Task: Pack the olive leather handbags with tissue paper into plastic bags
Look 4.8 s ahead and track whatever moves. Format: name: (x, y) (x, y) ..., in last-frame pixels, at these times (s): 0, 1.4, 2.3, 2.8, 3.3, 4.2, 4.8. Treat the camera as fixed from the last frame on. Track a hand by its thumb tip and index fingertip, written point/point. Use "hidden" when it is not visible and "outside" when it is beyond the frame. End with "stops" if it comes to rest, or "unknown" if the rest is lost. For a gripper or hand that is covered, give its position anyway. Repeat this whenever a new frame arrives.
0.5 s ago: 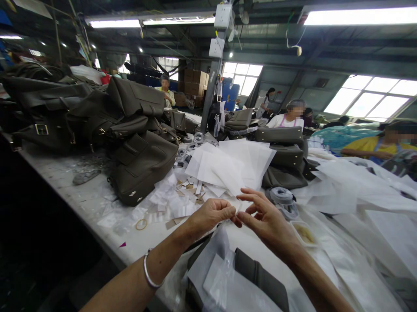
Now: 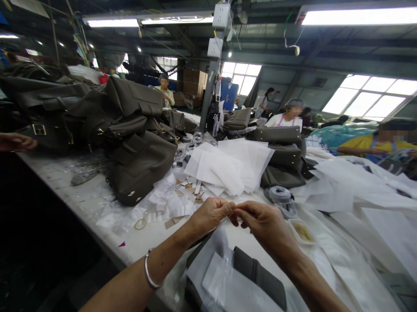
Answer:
olive handbag wrapped in tissue: (231, 274) (230, 268) (226, 263) (230, 271) stops
left hand: (237, 204)/(238, 224) (218, 214)/(223, 216) (219, 214)/(220, 217) (220, 200)/(220, 209) (223, 201)/(221, 209) (220, 199)/(222, 203) (220, 203)/(220, 204)
right hand: (236, 209)/(233, 218) (242, 222)/(249, 228) (223, 220)/(226, 225) (237, 231)/(230, 218) (229, 232)/(234, 228) (216, 211)/(222, 209) (221, 208)/(223, 209)

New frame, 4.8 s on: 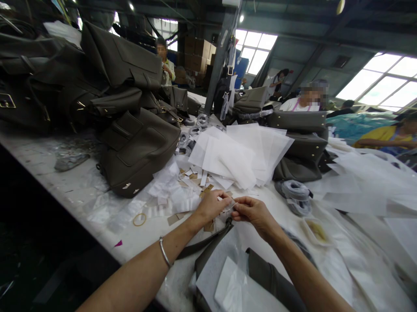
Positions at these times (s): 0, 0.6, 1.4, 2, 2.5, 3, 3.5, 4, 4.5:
olive handbag wrapped in tissue: (242, 275) (242, 275) (246, 284) (258, 287) (248, 285) outside (254, 302) (252, 295) (252, 295)
coiled strap in plastic wrap: (295, 190) (295, 190) (295, 190) (295, 190) (294, 187) (264, 258) (260, 249) stops
left hand: (231, 199)/(230, 200) (224, 182)/(221, 188) (238, 207)/(240, 200) (247, 232)/(253, 222) (246, 234)/(252, 231) (245, 234)/(253, 230) (244, 234)/(251, 229) (194, 177)/(194, 179) (196, 190)/(190, 189)
right hand: (233, 206)/(234, 205) (228, 209)/(228, 209) (271, 285)/(263, 254) (297, 260)/(288, 252) (296, 197)/(292, 189) (278, 268)/(271, 269) (265, 237)/(257, 220) (262, 237)/(254, 222) (262, 234)/(257, 226)

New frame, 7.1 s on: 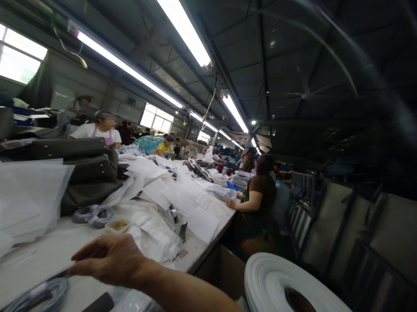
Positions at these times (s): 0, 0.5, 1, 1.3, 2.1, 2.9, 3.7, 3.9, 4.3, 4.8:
olive handbag wrapped in tissue: (114, 303) (114, 303) (114, 303) (114, 303) (114, 303) outside (22, 293) (18, 302) outside outside
coiled strap in plastic wrap: (40, 297) (40, 297) (40, 297) (40, 297) (35, 311) (24, 310) (11, 302) (5, 302) outside (15, 311)
narrow cardboard strip: hidden hidden (108, 267) (85, 271) (68, 269) (29, 306) (27, 297) (17, 284) (20, 286) (32, 284)

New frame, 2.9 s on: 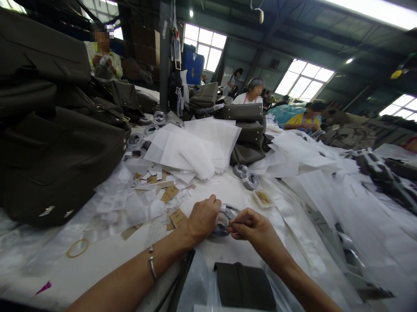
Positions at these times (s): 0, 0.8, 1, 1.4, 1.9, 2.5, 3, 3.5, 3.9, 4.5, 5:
olive handbag wrapped in tissue: (236, 290) (268, 282) (260, 280) (238, 273) (240, 269) (242, 271) (240, 278) (243, 292) outside outside outside
coiled strap in plastic wrap: (222, 222) (221, 217) (220, 217) (218, 224) (222, 225) (219, 231) (219, 231) (216, 230) (218, 226) stops
narrow cardboard strip: (223, 222) (224, 216) (221, 204) (219, 202) (225, 209) (225, 215) (224, 220) (221, 216) (219, 210) stops
left hand: (216, 212)/(218, 210) (220, 192)/(215, 211) (224, 200)/(222, 208) (218, 205)/(215, 209) (220, 207)/(219, 208) (221, 211)/(219, 205) (220, 218)/(220, 214) (223, 214)/(219, 210) (219, 211)/(216, 208) stops
right hand: (231, 225)/(236, 225) (225, 210)/(219, 206) (225, 212)/(217, 206) (222, 210)/(218, 210) (225, 213)/(226, 209) (223, 215)/(228, 214) (224, 212)/(221, 213) (222, 234)/(219, 211) (337, 233)/(328, 228) (375, 272)/(370, 275) (397, 305)/(393, 309)

